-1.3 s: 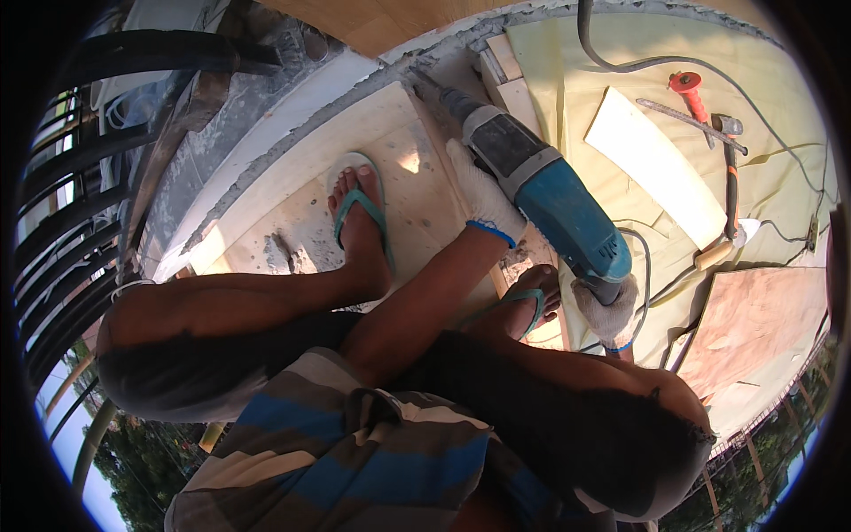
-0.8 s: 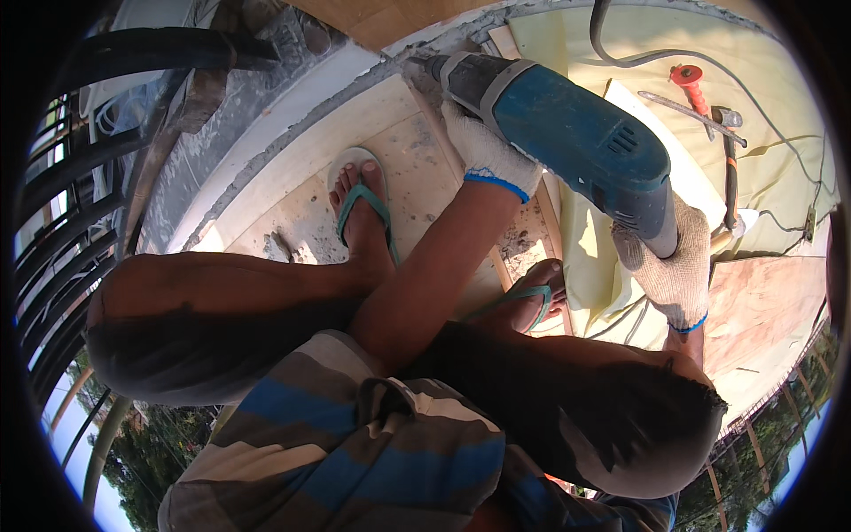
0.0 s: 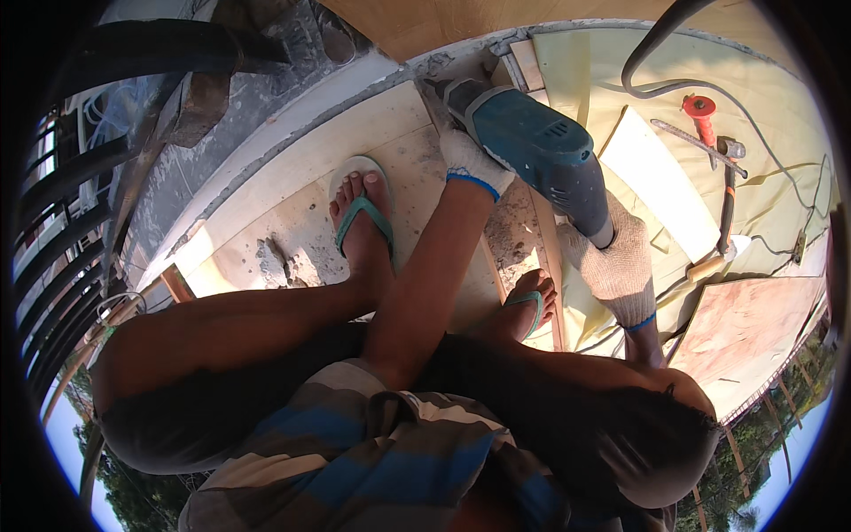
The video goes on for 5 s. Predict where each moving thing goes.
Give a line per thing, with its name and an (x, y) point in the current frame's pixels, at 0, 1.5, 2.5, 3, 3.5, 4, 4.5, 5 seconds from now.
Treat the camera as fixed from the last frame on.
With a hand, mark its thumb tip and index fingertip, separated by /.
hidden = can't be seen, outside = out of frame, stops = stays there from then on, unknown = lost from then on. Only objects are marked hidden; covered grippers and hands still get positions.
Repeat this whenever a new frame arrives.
teal and grey corded rotary hammer drill: (523, 136) (517, 160) (546, 201) (550, 146) (556, 201) (558, 186) (562, 172) (550, 167)
left hand: (451, 109)/(478, 89) (444, 101)/(483, 94) (454, 133)/(500, 124) (445, 82)/(490, 70) (466, 133)/(509, 122) (454, 120)/(501, 105) (455, 100)/(494, 86) (457, 108)/(496, 98)
right hand: (563, 231)/(569, 202) (541, 248)/(548, 228) (574, 300)/(579, 274) (589, 263)/(588, 237) (577, 296)/(579, 274) (585, 297)/(590, 274) (615, 315)/(626, 261) (598, 295)/(601, 258)

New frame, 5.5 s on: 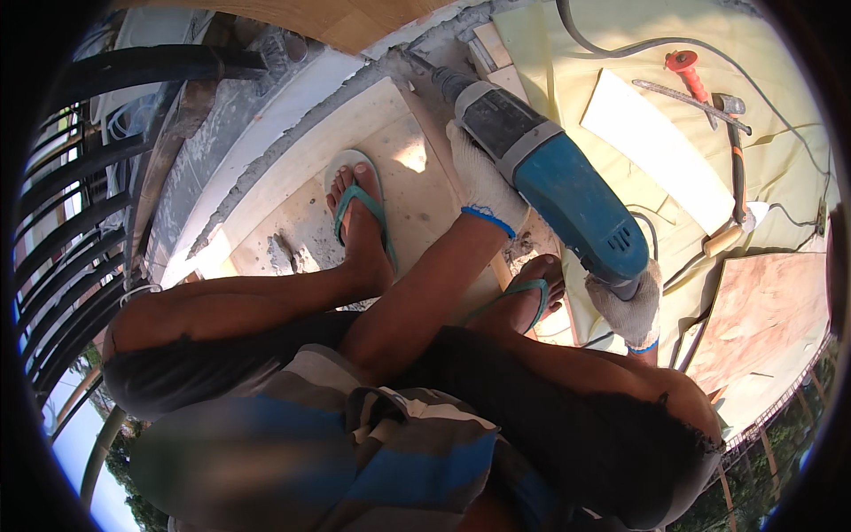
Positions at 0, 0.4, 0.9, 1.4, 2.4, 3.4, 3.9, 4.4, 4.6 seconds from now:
teal and grey corded rotary hammer drill: (551, 176) (544, 176) (517, 125) (511, 166) (505, 80) (498, 74) (537, 179) (498, 191) (489, 177)
left hand: (452, 121)/(494, 105) (449, 127)/(493, 112) (424, 85)/(464, 70) (440, 118)/(481, 102) (417, 70)/(446, 48) (410, 61)/(451, 39) (449, 130)/(490, 116) (452, 137)/(479, 121) (441, 131)/(475, 118)
right hand: (588, 285)/(595, 263) (585, 287)/(597, 253) (576, 241)/(582, 199) (557, 269)/(567, 235) (544, 182)/(564, 131) (552, 178)/(559, 136) (570, 277)/(574, 256) (541, 281)/(553, 222) (536, 271)/(544, 210)

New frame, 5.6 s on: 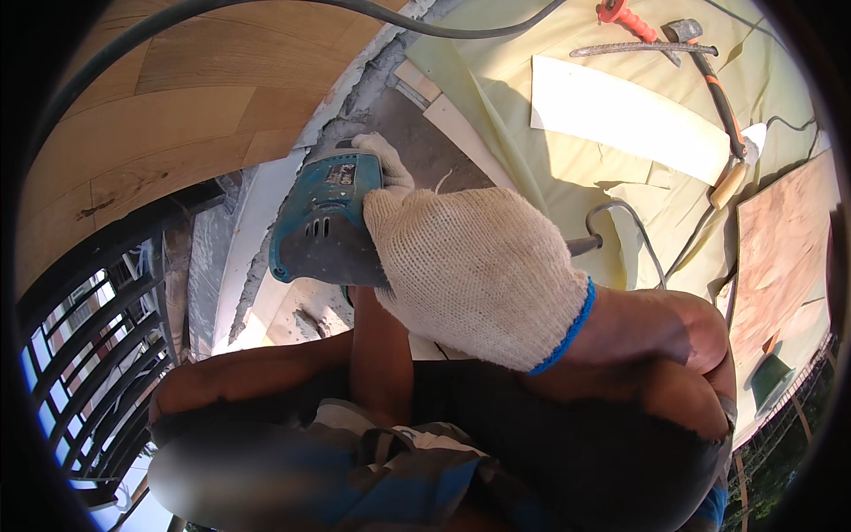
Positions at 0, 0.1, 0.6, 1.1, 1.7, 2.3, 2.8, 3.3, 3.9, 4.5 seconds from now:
teal and grey corded rotary hammer drill: (330, 213) (321, 208) (351, 148) (486, 184) (454, 172) (403, 145) (484, 177) (410, 158) (462, 171) (463, 175)
left hand: (334, 161)/(341, 146) (335, 159)/(343, 144) (353, 137)/(369, 120) (411, 173)/(439, 147) (392, 161)/(414, 133) (378, 135)/(374, 115) (413, 162)/(430, 139) (384, 143)/(399, 129) (412, 160)/(431, 136) (400, 164)/(423, 144)
right hand: (391, 276)/(393, 227) (385, 273)/(386, 223) (407, 203)/(405, 160) (548, 263)/(550, 237) (510, 234)/(512, 201) (437, 203)/(443, 165) (539, 255)/(542, 235) (434, 219)/(439, 173) (496, 242)/(502, 226) (520, 241)/(517, 200)

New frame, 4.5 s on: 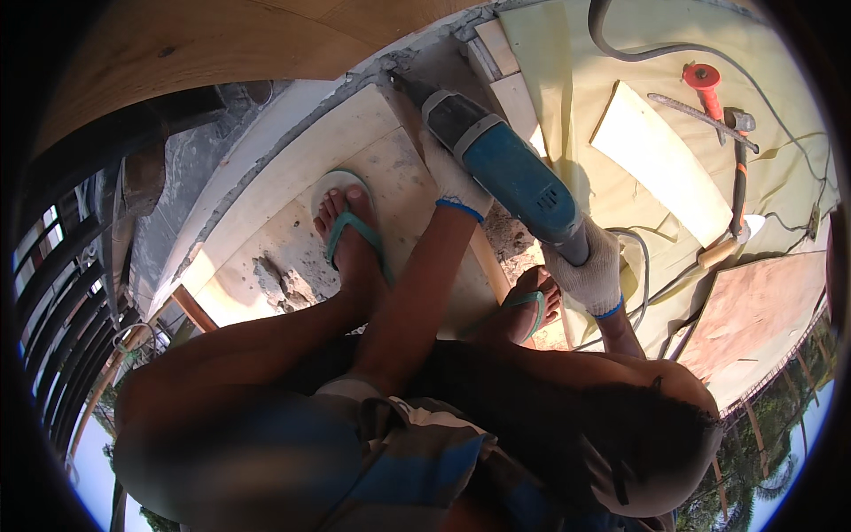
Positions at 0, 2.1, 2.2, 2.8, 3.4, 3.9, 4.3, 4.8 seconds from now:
teal and grey corded rotary hammer drill: (500, 160) (482, 120) (480, 117) (503, 164) (463, 112) (447, 78) (486, 175) (474, 165)
left hand: (426, 121)/(459, 109) (423, 97)/(446, 77) (423, 97)/(446, 77) (438, 116)/(472, 107) (414, 91)/(440, 76) (411, 65)/(429, 47) (441, 124)/(473, 124) (423, 116)/(461, 111)
right hand: (544, 248)/(552, 207) (533, 199)/(539, 150) (533, 195)/(541, 147) (548, 256)/(554, 219) (514, 188)/(520, 147) (501, 161)/(513, 130) (530, 269)/(537, 223) (523, 257)/(532, 212)

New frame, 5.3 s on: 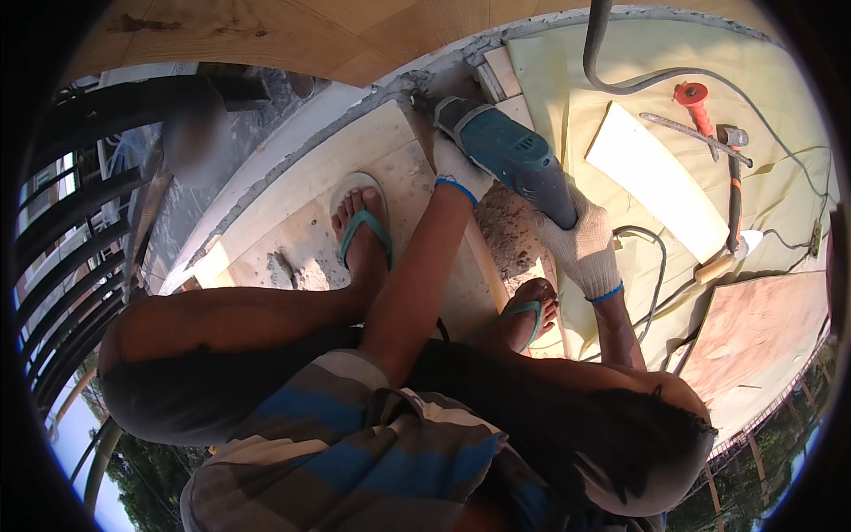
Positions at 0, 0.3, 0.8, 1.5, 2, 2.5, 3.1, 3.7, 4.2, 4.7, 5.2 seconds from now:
teal and grey corded rotary hammer drill: (503, 146) (513, 177) (494, 179) (507, 173) (503, 170) (485, 140) (531, 198) (495, 118) (538, 177) (528, 157) (522, 126)
left hand: (441, 119)/(470, 106) (445, 143)/(477, 129) (430, 136)/(462, 129) (447, 132)/(476, 124) (439, 133)/(467, 119) (443, 117)/(462, 102) (452, 145)/(487, 131) (429, 90)/(463, 71) (456, 131)/(492, 118) (440, 120)/(474, 102) (434, 94)/(470, 73)
right hand: (539, 218)/(545, 188) (548, 261)/(555, 236) (526, 251)/(535, 227) (544, 253)/(550, 223) (539, 248)/(548, 220) (526, 201)/(532, 166) (565, 287)/(570, 260) (561, 200)/(569, 166) (565, 268)/(569, 249) (567, 247)/(572, 224) (567, 209)/(570, 183)

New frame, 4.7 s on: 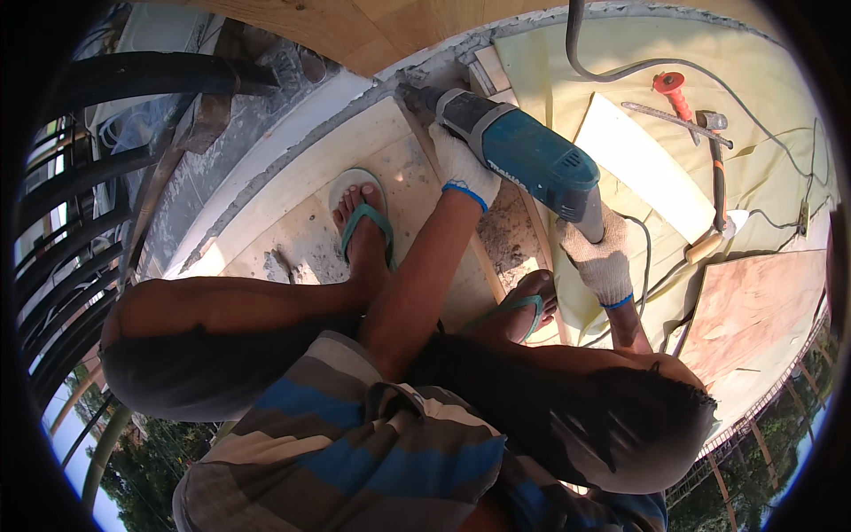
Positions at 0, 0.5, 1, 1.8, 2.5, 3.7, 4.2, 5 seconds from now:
teal and grey corded rotary hammer drill: (519, 146) (513, 115) (511, 118) (499, 130) (547, 169) (505, 105) (515, 131) (515, 137)
left hand: (434, 116)/(466, 99) (429, 91)/(462, 70) (427, 98)/(462, 76) (429, 101)/(462, 86) (451, 128)/(487, 111) (416, 76)/(459, 53) (433, 90)/(470, 75) (440, 89)/(466, 79)
right hand: (561, 226)/(564, 206) (560, 182)/(561, 161) (554, 187)/(557, 173) (540, 200)/(546, 164) (580, 258)/(577, 236) (558, 186)/(571, 149) (570, 222)/(571, 176) (565, 223)/(565, 187)

